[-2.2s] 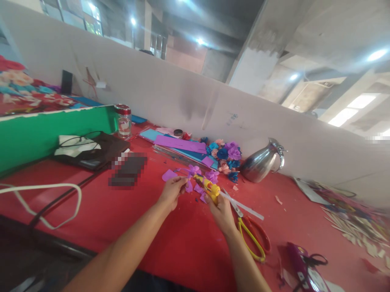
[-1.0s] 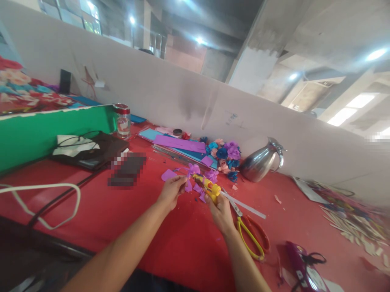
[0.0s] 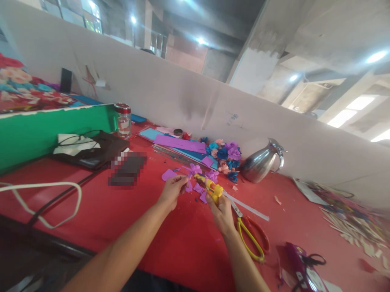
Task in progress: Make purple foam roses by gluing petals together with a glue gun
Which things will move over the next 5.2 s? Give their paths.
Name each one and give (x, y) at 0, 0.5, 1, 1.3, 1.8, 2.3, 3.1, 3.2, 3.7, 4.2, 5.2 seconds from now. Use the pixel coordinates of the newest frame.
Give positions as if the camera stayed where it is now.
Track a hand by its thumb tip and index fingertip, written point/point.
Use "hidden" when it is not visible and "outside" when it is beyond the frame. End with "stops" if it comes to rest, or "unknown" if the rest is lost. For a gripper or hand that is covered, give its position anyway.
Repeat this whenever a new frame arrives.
yellow glue gun: (213, 190) (213, 189) (212, 188) (211, 188) (217, 188) (262, 207) (267, 212) stops
purple foam rose: (194, 170) (195, 171) (194, 170) (194, 170) (192, 170) (176, 158) (187, 163) (187, 163) (183, 161) (184, 162) (198, 175)
left hand: (190, 178)/(188, 184) (191, 179)/(189, 184) (190, 178)/(188, 183) (190, 177)/(189, 182) (189, 177)/(187, 182) (177, 168)/(175, 171) (184, 172)/(180, 171) (184, 172)/(181, 171) (182, 171)/(180, 172) (183, 172)/(181, 174) (194, 183)/(190, 183)
right hand: (208, 195)/(209, 203) (208, 194)/(208, 200) (208, 195)/(210, 203) (207, 196)/(210, 204) (213, 193)/(216, 203) (264, 210)/(267, 210) (211, 200)/(207, 199) (210, 197)/(207, 196) (195, 189)/(190, 188) (204, 191)/(199, 189) (202, 185)/(200, 187)

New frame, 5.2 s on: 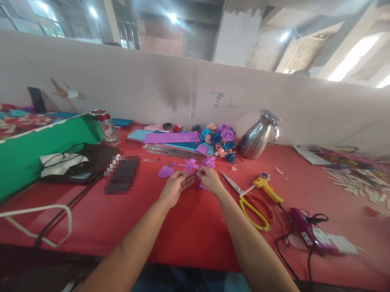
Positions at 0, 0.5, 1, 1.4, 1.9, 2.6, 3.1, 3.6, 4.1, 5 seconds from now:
purple foam rose: (191, 166) (188, 166) (183, 159) (181, 159) (191, 164) (193, 164) (181, 162) (181, 163) (183, 161) (183, 166)
purple foam petal: (199, 170) (207, 163) (194, 164) (198, 163) (193, 171) (195, 169) hidden hidden hidden hidden
left hand: (189, 175)/(185, 175) (187, 174)/(182, 175) (183, 170)/(179, 171) (183, 169)/(180, 171) (190, 171)/(189, 174) (192, 173)/(191, 173) (186, 172)/(184, 172) stops
right hand: (199, 174)/(198, 177) (207, 165)/(206, 168) (199, 168)/(196, 167) (196, 166)/(197, 169) (190, 170)/(190, 173) (190, 169)/(197, 171) (185, 174)/(188, 166) (185, 172)/(184, 172) (188, 169)/(188, 169) (188, 173)/(185, 174)

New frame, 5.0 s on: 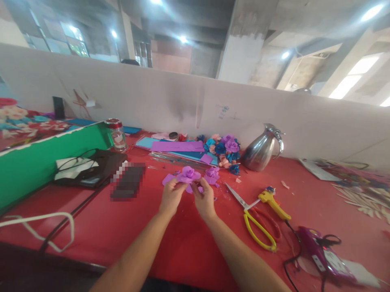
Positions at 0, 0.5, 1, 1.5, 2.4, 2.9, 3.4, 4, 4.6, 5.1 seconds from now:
purple foam rose: (188, 175) (190, 178) (191, 171) (189, 172) (194, 189) (193, 190) (184, 182) (186, 170) (189, 172) (190, 173)
left hand: (190, 182)/(190, 177) (192, 184)/(192, 180) (194, 184)/(193, 175) (191, 182)/(189, 177) (196, 191)/(189, 191) (192, 187)/(189, 187) (188, 182)/(185, 175) (185, 177)/(181, 175) (190, 181)/(188, 176) (190, 182)/(188, 177)
right hand: (193, 182)/(191, 183) (196, 184)/(192, 184) (194, 183)/(193, 181) (192, 184)/(189, 183) (201, 176)/(199, 185) (202, 177)/(200, 185) (206, 172)/(200, 173) (189, 183)/(190, 179) (191, 182)/(191, 181) (193, 183)/(192, 185)

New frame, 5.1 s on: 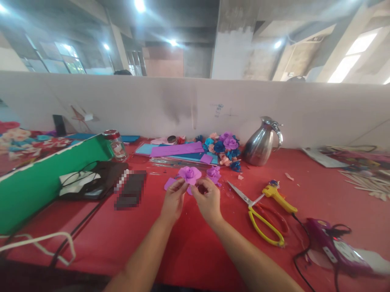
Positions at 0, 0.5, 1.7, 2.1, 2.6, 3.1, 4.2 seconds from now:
yellow glue gun: (276, 195) (276, 195) (276, 195) (276, 195) (276, 195) hidden (214, 187)
purple foam rose: (190, 175) (185, 183) (189, 174) (185, 172) (185, 170) (184, 171) (190, 174)
right hand: (193, 185)/(192, 188) (190, 191)/(188, 193) (194, 184)/(192, 184) (194, 185)/(192, 185) (233, 184)/(229, 176) unknown

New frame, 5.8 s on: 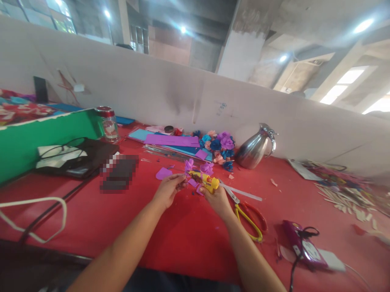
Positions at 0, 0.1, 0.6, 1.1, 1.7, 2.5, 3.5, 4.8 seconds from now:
yellow glue gun: (208, 182) (208, 182) (215, 182) (247, 176) (246, 189) (249, 192) stops
purple foam rose: (190, 166) (189, 166) (184, 164) (185, 164) (186, 164) (194, 167) (195, 167) (188, 176)
right hand: (200, 188)/(201, 191) (200, 188)/(202, 191) (205, 186)/(207, 187) (236, 175)/(238, 186) (246, 189)/(248, 181) (192, 175)/(191, 175) (192, 175)/(192, 176) (193, 180)/(188, 183)

